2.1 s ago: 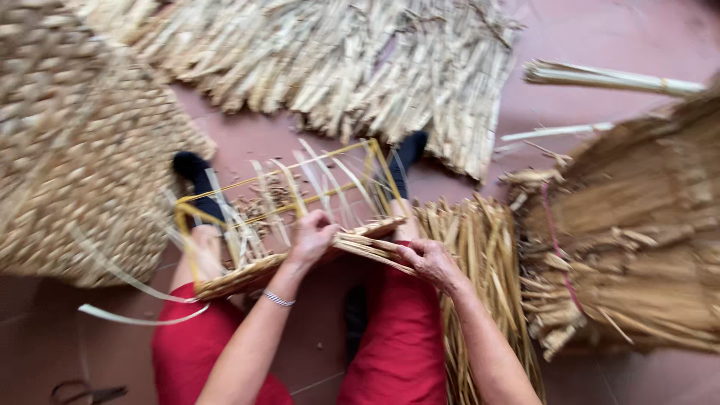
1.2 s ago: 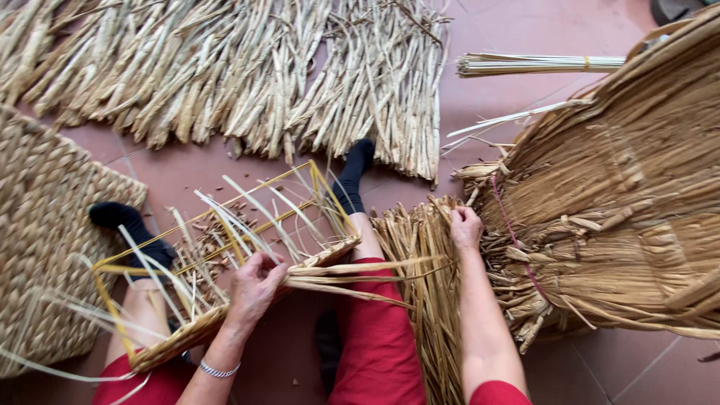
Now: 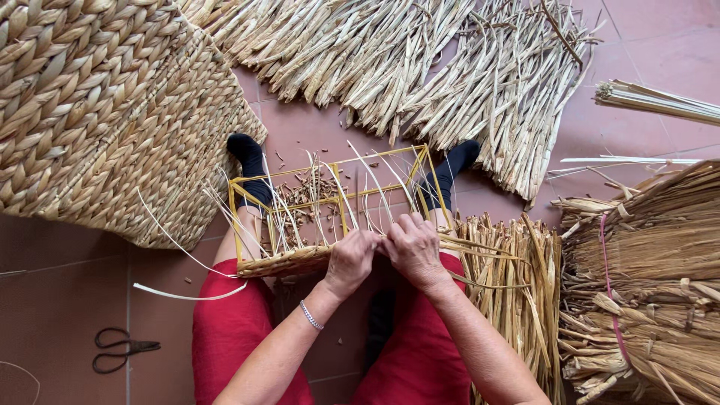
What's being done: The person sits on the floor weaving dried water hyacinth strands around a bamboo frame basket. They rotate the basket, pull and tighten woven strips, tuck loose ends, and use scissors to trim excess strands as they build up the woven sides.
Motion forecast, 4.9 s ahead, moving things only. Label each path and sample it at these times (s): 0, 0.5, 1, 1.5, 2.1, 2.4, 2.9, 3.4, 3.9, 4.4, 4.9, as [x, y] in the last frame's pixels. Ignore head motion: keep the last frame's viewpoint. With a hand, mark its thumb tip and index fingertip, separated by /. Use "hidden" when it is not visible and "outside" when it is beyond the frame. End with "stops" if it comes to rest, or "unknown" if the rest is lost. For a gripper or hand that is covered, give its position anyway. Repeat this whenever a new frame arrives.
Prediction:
left hand: [375, 243]/[375, 240] [374, 229]/[368, 201] [385, 233]/[392, 225] [399, 240]/[398, 229] [391, 238]/[387, 238] [393, 226]/[389, 216] [392, 227]/[389, 201] [394, 232]/[409, 224] [420, 247]/[408, 234] [406, 237]/[402, 233] [401, 227]/[396, 225]
right hand: [385, 237]/[394, 237] [406, 262]/[416, 251] [446, 242]/[446, 235] [445, 232]/[451, 226] [404, 231]/[419, 229] [418, 247]/[425, 251] [432, 255]/[432, 249] [458, 237]/[460, 228] [461, 236]/[465, 236] [443, 232]/[449, 223] [410, 228]/[427, 231]

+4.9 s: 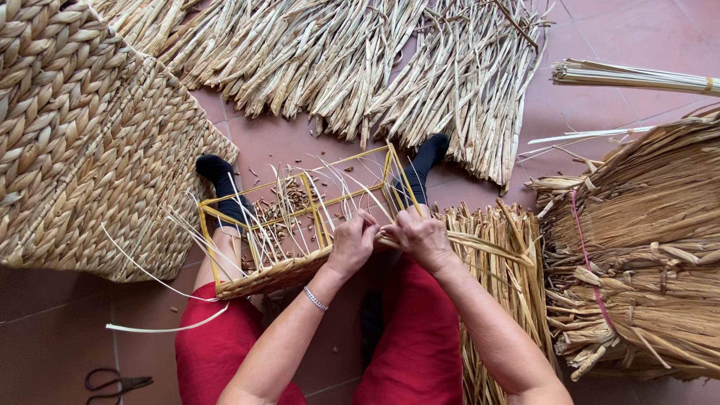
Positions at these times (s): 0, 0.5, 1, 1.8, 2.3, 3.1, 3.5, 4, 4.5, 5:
left hand: [378, 225]/[374, 224] [381, 222]/[377, 212] [382, 219]/[383, 209] [401, 253]/[406, 230] [392, 232]/[394, 225] [392, 218]/[387, 215] [395, 221]/[396, 201] [402, 238]/[410, 216] [419, 230]/[414, 215] [408, 222]/[405, 218]
right hand: [387, 226]/[404, 226] [407, 233]/[421, 231] [421, 258]/[420, 247] [419, 234]/[419, 229] [415, 228]/[425, 216] [418, 231]/[428, 231] [432, 251]/[439, 236] [449, 230]/[444, 217] [445, 219]/[447, 211] [413, 218]/[430, 214]

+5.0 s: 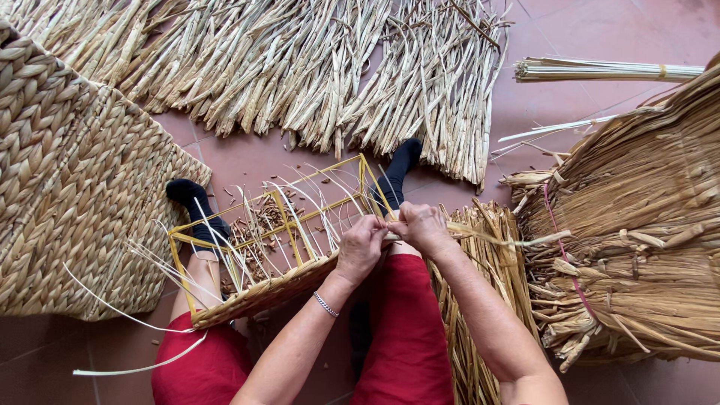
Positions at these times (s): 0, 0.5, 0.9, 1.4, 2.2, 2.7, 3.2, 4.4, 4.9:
yellow-framed partly woven basket: [281, 245] [282, 245] [282, 242] [282, 242] [283, 239] [293, 262] [295, 263] [298, 267] [290, 248]
left hand: [385, 228]/[382, 225] [383, 218]/[377, 206] [383, 209]/[383, 203] [382, 182]/[385, 176] [359, 233]/[354, 219] [393, 290]/[387, 270] [397, 284]/[396, 269] [402, 289]/[398, 282] [396, 249]/[388, 251]
right hand: [390, 224]/[407, 219] [408, 231]/[418, 223] [401, 214]/[402, 209] [387, 174]/[383, 167] [389, 221]/[379, 219] [416, 272]/[406, 276] [418, 274]/[408, 287] [410, 281]/[407, 295] [380, 213]/[377, 203]

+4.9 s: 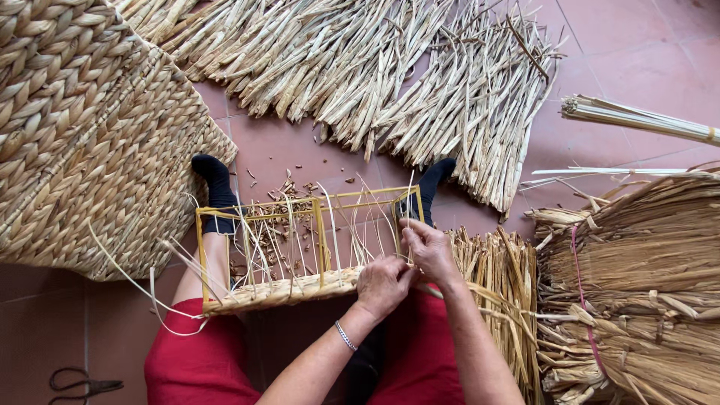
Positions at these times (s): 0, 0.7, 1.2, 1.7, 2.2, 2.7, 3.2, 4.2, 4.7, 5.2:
yellow-framed partly woven basket: [312, 253] [307, 247] [305, 247] [305, 247] [310, 247] [315, 241] [310, 229] [304, 250] stops
left hand: [416, 272]/[407, 272] [412, 252]/[407, 253] [415, 256]/[400, 234] [413, 256]/[395, 231] [391, 273]/[388, 262] [427, 256]/[426, 237] [417, 236]/[408, 220] [413, 253]/[411, 255] [401, 276]/[412, 262] [410, 265]/[408, 248]
right hand: [406, 232]/[403, 220] [434, 273]/[437, 276] [432, 292]/[442, 277] [432, 300]/[431, 300] [439, 262]/[442, 262] [461, 264]/[463, 261] [430, 229]/[428, 223] [422, 237]/[412, 228] [463, 252]/[448, 254] [507, 256]/[510, 251]

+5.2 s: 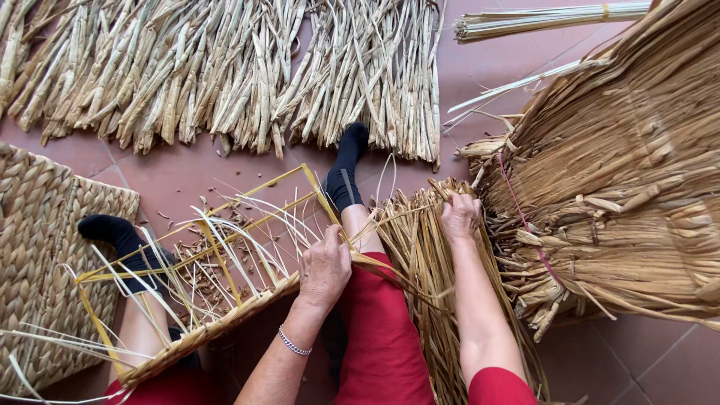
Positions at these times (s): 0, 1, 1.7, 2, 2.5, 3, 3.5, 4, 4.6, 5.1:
yellow-framed partly woven basket: [217, 281] [220, 271] [219, 273] [220, 272] [221, 272] [220, 268] [208, 240] [228, 190] [270, 274] [246, 276]
dried water hyacinth strand: [468, 242] [407, 266] [415, 278] [435, 262] hidden hidden hidden hidden hidden hidden
left hand: [345, 245]/[338, 228] [342, 236]/[338, 231] [344, 240]/[344, 243] [339, 241]/[338, 226] [348, 242]/[347, 231] [344, 225]/[347, 221] [200, 215]/[194, 209] [137, 291]/[127, 290] [202, 373]/[208, 354] [211, 359]/[205, 347]
right hand: [446, 196]/[447, 191] [364, 214]/[357, 215] [357, 240]/[353, 236] [368, 264]/[374, 253] [375, 226]/[371, 222] [396, 225]/[401, 207] [370, 206]/[370, 190] [391, 217]/[382, 178] [384, 266]/[384, 241] [343, 343]/[341, 314]

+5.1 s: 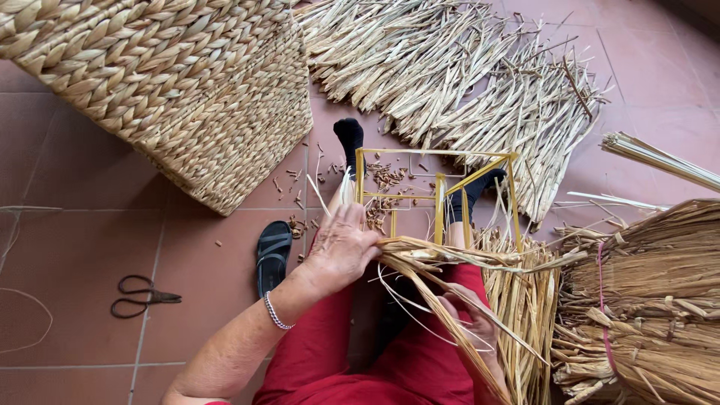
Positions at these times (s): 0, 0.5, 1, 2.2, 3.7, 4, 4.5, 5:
left hand: [376, 253]/[373, 244] [380, 247]/[383, 245] [380, 248]/[384, 244] [392, 261]/[389, 249] [380, 254]/[378, 250] [378, 256]/[379, 253] [376, 258]/[381, 248] [378, 255]/[391, 244]
right hand: [442, 308]/[449, 287] [395, 301]/[409, 271] [390, 287]/[402, 267] [417, 244]/[416, 226] [400, 260]/[408, 231] [442, 243]/[457, 220] [446, 200]/[444, 196] [447, 253]/[453, 242]

